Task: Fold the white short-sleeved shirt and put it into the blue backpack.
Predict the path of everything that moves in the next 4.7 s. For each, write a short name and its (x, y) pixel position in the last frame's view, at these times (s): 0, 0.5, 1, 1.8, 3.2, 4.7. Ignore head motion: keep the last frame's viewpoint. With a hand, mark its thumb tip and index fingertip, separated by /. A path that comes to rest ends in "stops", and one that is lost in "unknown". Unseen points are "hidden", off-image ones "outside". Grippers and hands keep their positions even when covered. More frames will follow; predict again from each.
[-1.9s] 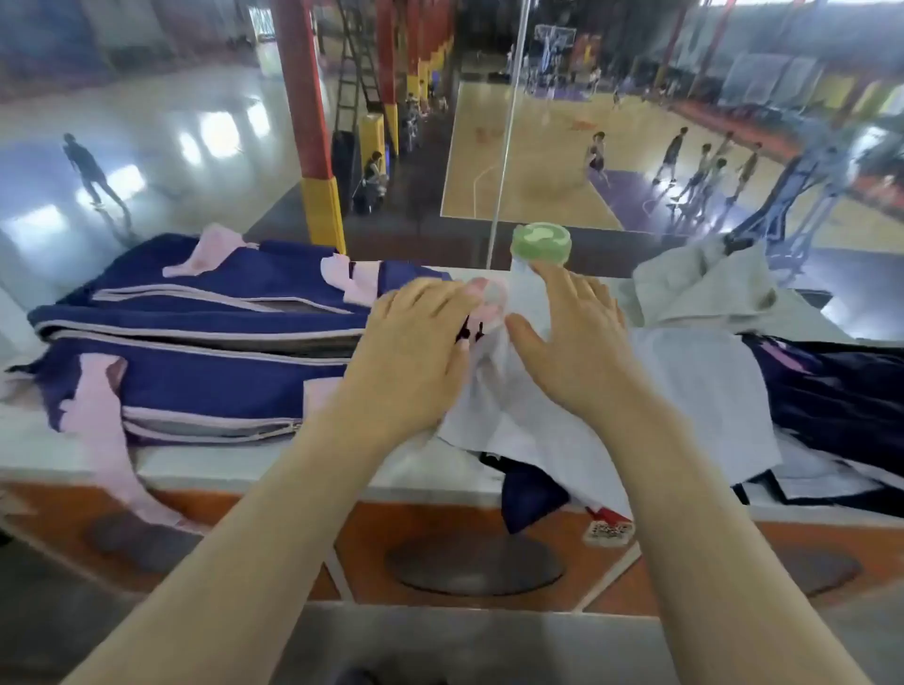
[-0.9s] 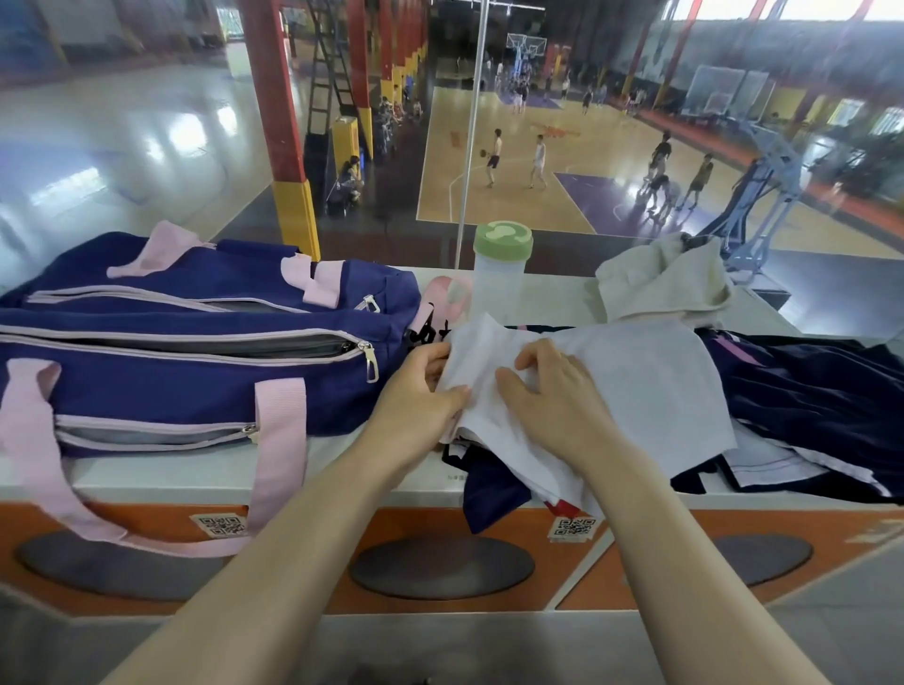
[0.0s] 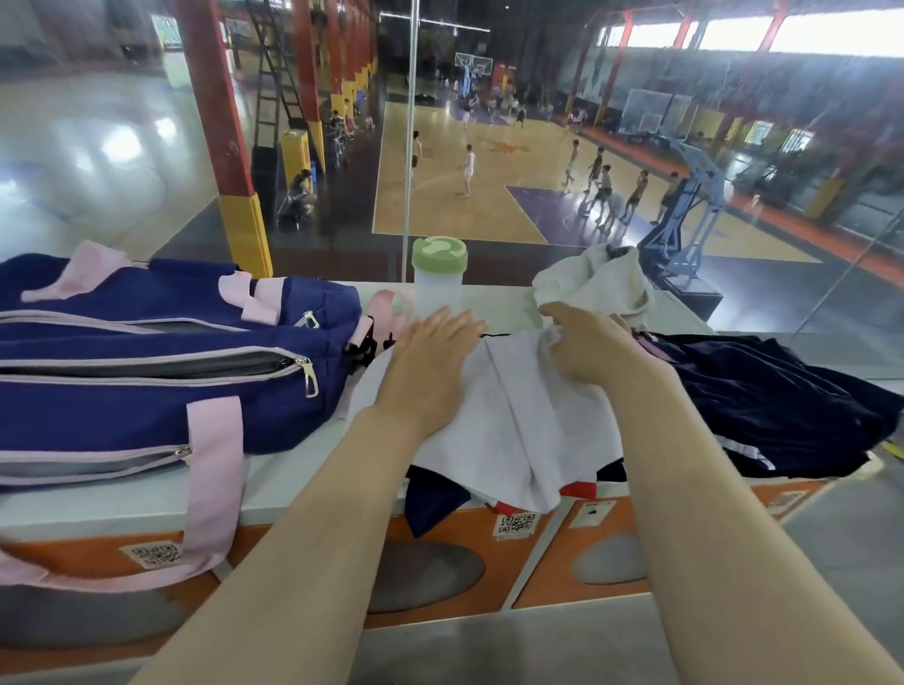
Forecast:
white short-sleeved shirt with red trim: (508, 412) (523, 414) (461, 416) (453, 410) (422, 339) (346, 359)
left hand: (446, 362)/(480, 316) (502, 389)/(505, 365) (396, 309)/(411, 326) (433, 368)/(423, 363) (343, 310)/(376, 315) (209, 350)/(226, 307)
right hand: (556, 335)/(540, 304) (530, 359)/(564, 355) (480, 318)/(490, 317) (498, 357)/(509, 372) (446, 296)/(435, 300) (380, 304)/(375, 325)

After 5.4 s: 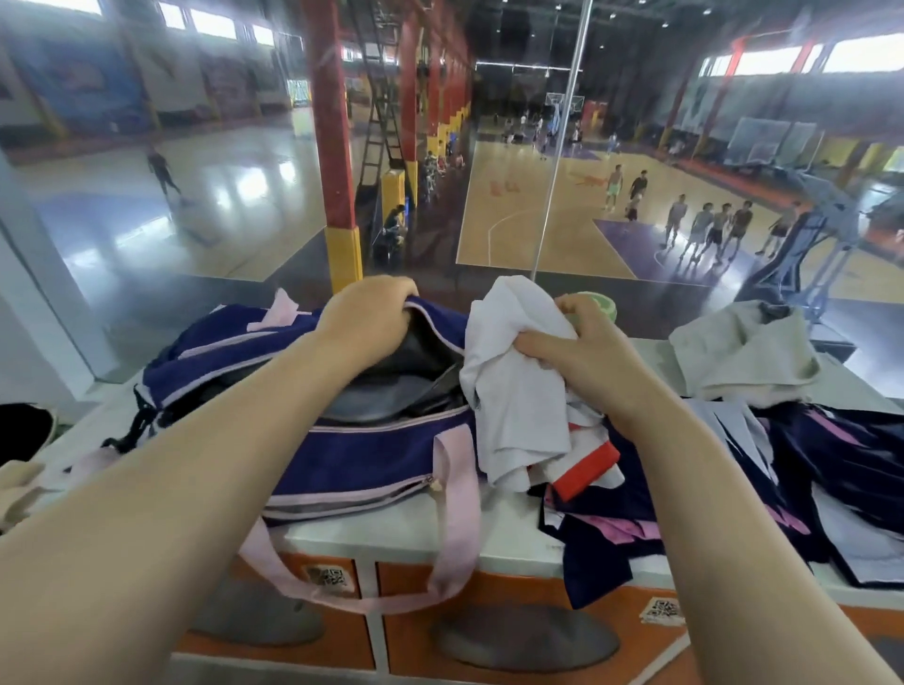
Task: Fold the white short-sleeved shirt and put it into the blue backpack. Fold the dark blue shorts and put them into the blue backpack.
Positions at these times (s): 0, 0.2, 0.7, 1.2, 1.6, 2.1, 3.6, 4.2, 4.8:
white short-sleeved shirt with red trim: (523, 388) (515, 383) (531, 418) (465, 404) (505, 459) (492, 395) (481, 374) (484, 363) (497, 394)
blue duffel bag with pink straps: (332, 410) (340, 410) (336, 412) (337, 421) (355, 400) (352, 416) (375, 420) (382, 418) (368, 413)
left hand: (402, 302)/(411, 311) (435, 340)/(436, 316) (404, 368)/(402, 379) (411, 302)/(426, 303) (373, 235)/(412, 236) (411, 286)/(435, 281) (404, 274)/(438, 271) (404, 284)/(438, 279) (464, 364)/(484, 306)
right hand: (517, 332)/(535, 317) (505, 334)/(530, 308) (515, 367)/(535, 344) (447, 354)/(458, 303) (410, 439)/(388, 397) (390, 368)/(367, 347) (428, 377)/(423, 357) (434, 403)/(431, 359) (477, 429)/(483, 391)

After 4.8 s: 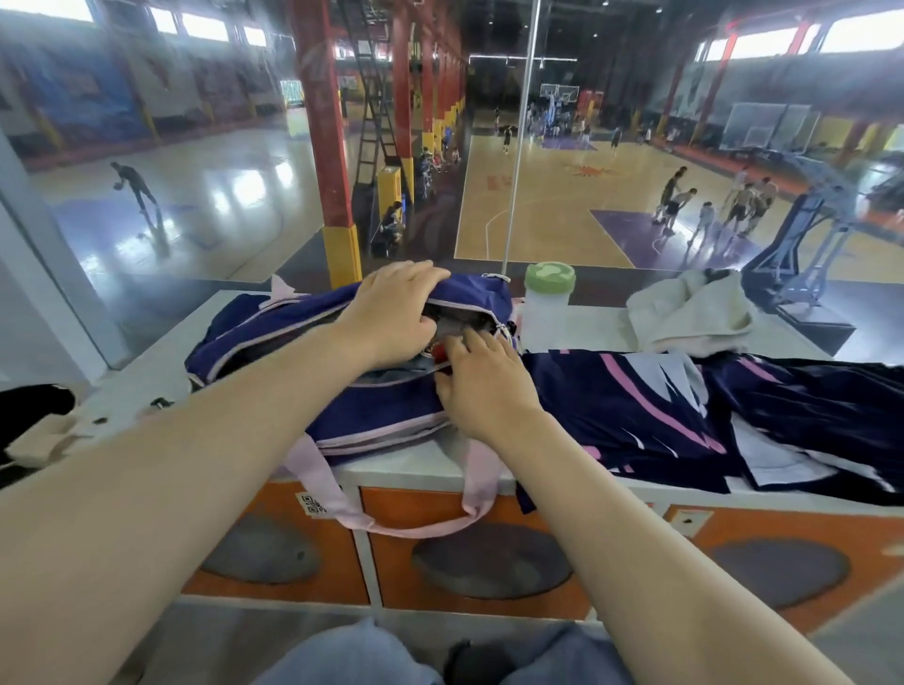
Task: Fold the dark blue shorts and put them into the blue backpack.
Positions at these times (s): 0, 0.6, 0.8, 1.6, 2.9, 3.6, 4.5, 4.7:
blue duffel bag with pink straps: (353, 370) (322, 366) stops
left hand: (427, 317)/(445, 269) (532, 396)/(523, 364) (505, 387)/(501, 363) (512, 363)/(525, 369) (649, 416)/(663, 373) (615, 375)/(578, 350) (598, 368)/(584, 332) (596, 362)/(577, 334)
right hand: (440, 371)/(447, 342) (577, 397)/(574, 377) (542, 406)/(565, 389) (575, 379)/(587, 413) (662, 406)/(690, 388) (636, 378)/(641, 375) (640, 357)/(624, 364) (628, 357)/(622, 376)

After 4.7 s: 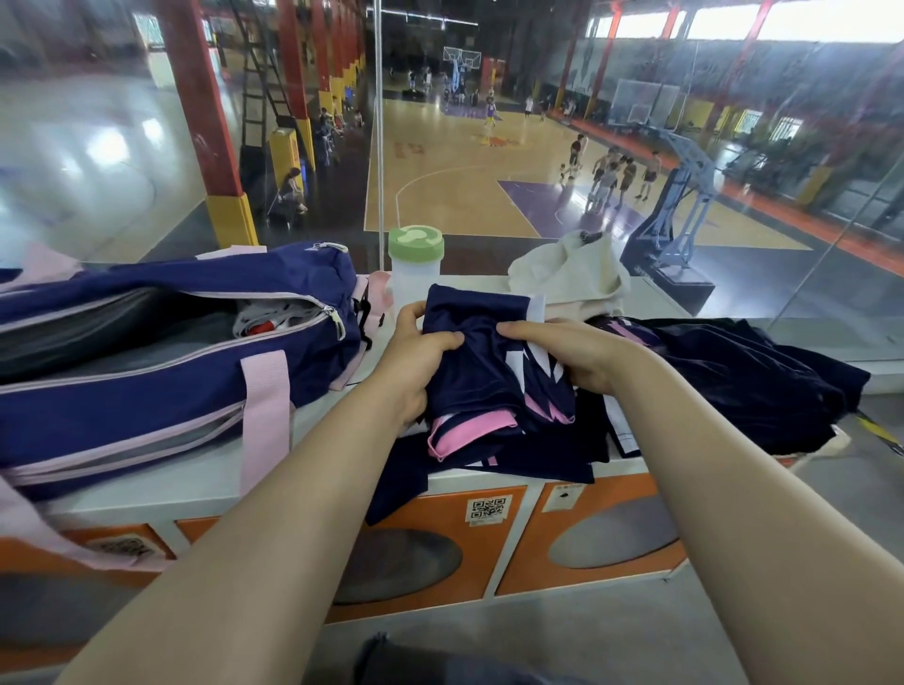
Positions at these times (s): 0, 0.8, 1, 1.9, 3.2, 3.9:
blue duffel bag with pink straps: (158, 360) (158, 360) (158, 360) (158, 360) (182, 354) (173, 353)
dark blue shorts with pink and white streaks: (494, 379) (384, 367) (333, 385) (267, 369) (189, 340) (167, 348)
left hand: (464, 337)/(444, 307) (295, 256)/(376, 279) (245, 265)/(347, 297) (115, 314)/(132, 306) (86, 201)/(150, 178) (91, 197)/(152, 172)
right hand: (494, 330)/(493, 350) (322, 346)/(351, 302) (262, 370)/(322, 324) (232, 344)/(274, 310) (143, 296)/(194, 304) (131, 325)/(174, 302)

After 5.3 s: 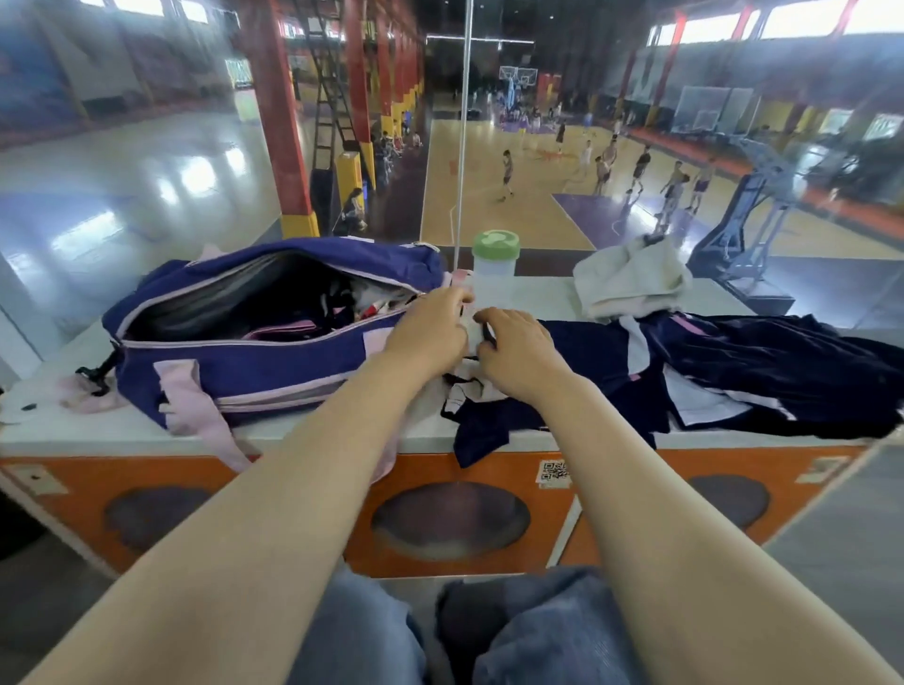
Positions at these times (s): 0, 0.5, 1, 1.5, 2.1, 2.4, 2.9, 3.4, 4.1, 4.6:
dark blue shorts with pink stripe and white panel: (565, 381) (567, 377) (525, 377) (514, 381) (524, 370) (522, 379) (530, 396) (506, 360) (389, 351) (337, 352)
left hand: (453, 325)/(468, 297) (509, 365)/(455, 342) (474, 356)/(460, 346) (513, 317)/(516, 269) (582, 367)/(577, 389) (489, 358)/(472, 341) (530, 359)/(516, 370) (500, 337)/(495, 321) (291, 328)/(297, 298) (198, 328)/(198, 312)
right hand: (485, 343)/(477, 317) (509, 376)/(515, 352) (496, 347)/(496, 339) (560, 301)/(534, 333) (577, 359)/(589, 368) (560, 339)/(569, 365) (532, 370)/(540, 384) (513, 317)/(511, 340) (404, 326)/(392, 323) (336, 315)/(330, 315)

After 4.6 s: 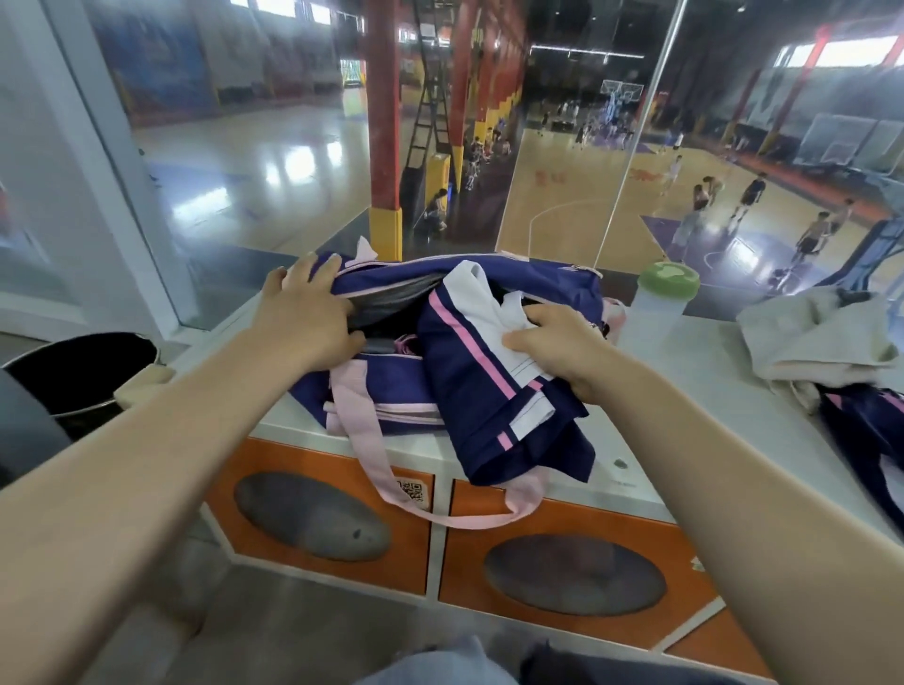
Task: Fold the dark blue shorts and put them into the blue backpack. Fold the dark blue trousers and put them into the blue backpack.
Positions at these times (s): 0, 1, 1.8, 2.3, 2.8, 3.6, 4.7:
blue duffel bag with pink straps: (410, 346) (451, 330) (452, 328) (456, 331) (454, 334) (444, 334) (406, 328)
dark blue shorts with pink stripe and white panel: (497, 374) (380, 332) (362, 288) (373, 293) (371, 295) stops
left hand: (362, 325)/(359, 308) (320, 288)/(359, 229) (316, 264)/(356, 213) (314, 261)/(357, 208) (309, 266)/(351, 216) (303, 272)/(343, 222) (625, 377)/(630, 336)
right hand: (509, 336)/(499, 334) (381, 292)/(376, 296) (343, 300)/(332, 281) (342, 316)/(359, 286) (331, 339)/(328, 310) (366, 336)/(372, 348) (642, 415)/(636, 372)

